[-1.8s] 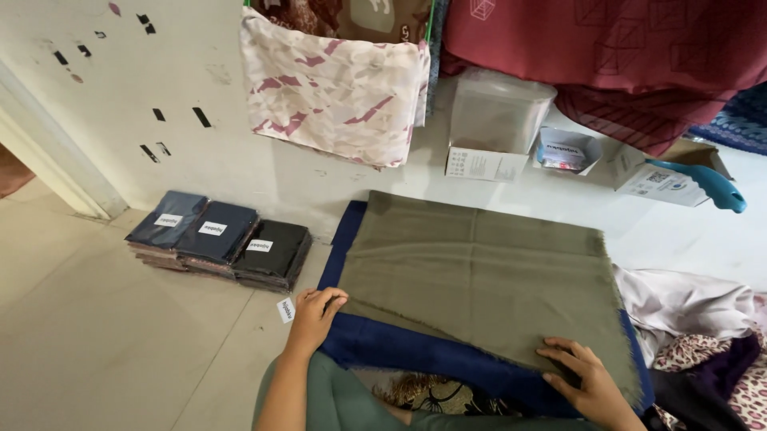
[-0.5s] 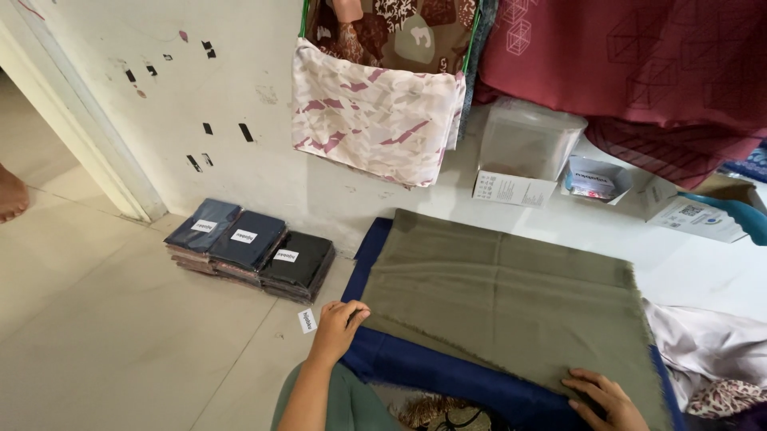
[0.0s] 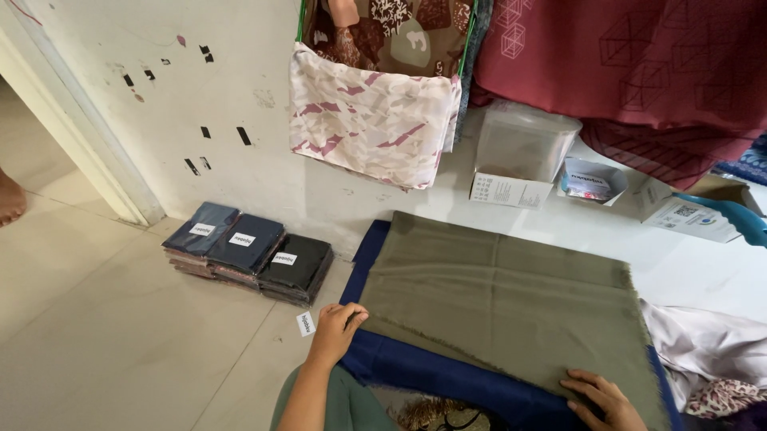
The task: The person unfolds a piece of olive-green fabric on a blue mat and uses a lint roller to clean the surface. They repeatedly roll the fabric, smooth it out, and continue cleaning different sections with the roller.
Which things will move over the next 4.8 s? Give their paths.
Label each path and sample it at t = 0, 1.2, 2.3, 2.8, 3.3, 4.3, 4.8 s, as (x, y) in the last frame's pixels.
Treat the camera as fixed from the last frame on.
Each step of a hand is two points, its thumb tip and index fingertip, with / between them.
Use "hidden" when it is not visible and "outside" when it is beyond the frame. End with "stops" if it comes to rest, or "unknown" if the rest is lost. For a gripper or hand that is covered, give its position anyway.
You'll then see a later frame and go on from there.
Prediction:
olive-green fabric: (503, 306) (501, 308) (502, 309) (502, 302) (506, 280) stops
left hand: (367, 315)/(366, 317) (368, 315)/(367, 319) (369, 315)/(367, 318) (372, 298)/(369, 302) (396, 252)/(390, 257) stops
right hand: (571, 403)/(561, 381) (572, 404)/(561, 382) (572, 403)/(562, 380) (581, 379)/(577, 374) (591, 304)/(600, 304) (591, 307)/(595, 308) (592, 308)/(595, 308)

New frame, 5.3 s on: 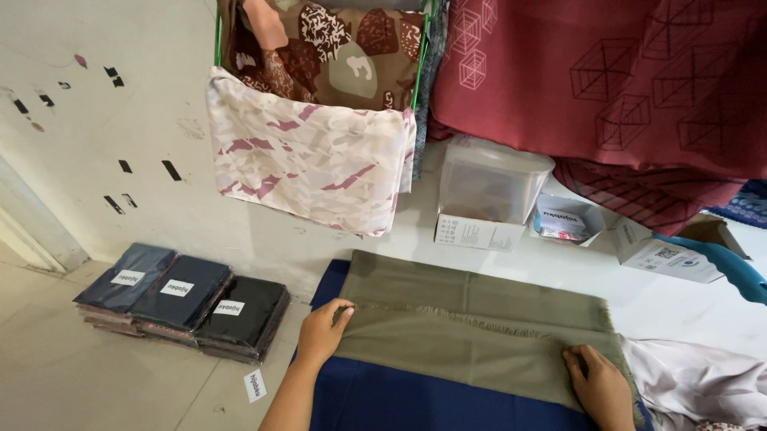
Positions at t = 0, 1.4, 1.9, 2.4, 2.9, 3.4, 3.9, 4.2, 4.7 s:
olive-green fabric: (472, 330) (465, 329) (452, 324) (450, 324) outside outside (461, 382) (456, 365) (468, 368)
left hand: (351, 310)/(352, 307) (355, 320)/(345, 303) (361, 279)/(351, 276) (358, 281)/(349, 274) (294, 405)/(285, 386) outside (340, 258)/(330, 256) (359, 278)/(347, 274) (394, 310)/(389, 287)
right hand: (567, 357)/(571, 356) (571, 370)/(575, 359) (574, 333)/(578, 323) (590, 340)/(587, 326) outside outside (626, 328)/(627, 315) (578, 318)/(587, 322) (511, 333)/(522, 309)

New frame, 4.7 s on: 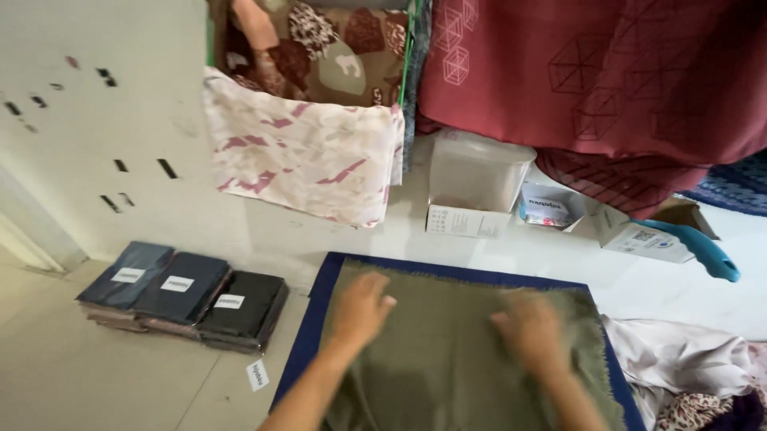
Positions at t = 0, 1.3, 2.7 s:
left hand: (389, 302)/(384, 280) (318, 366)/(307, 380) (376, 356)/(367, 324)
right hand: (500, 321)/(511, 299) (539, 355)/(546, 333) (521, 376)/(521, 343)

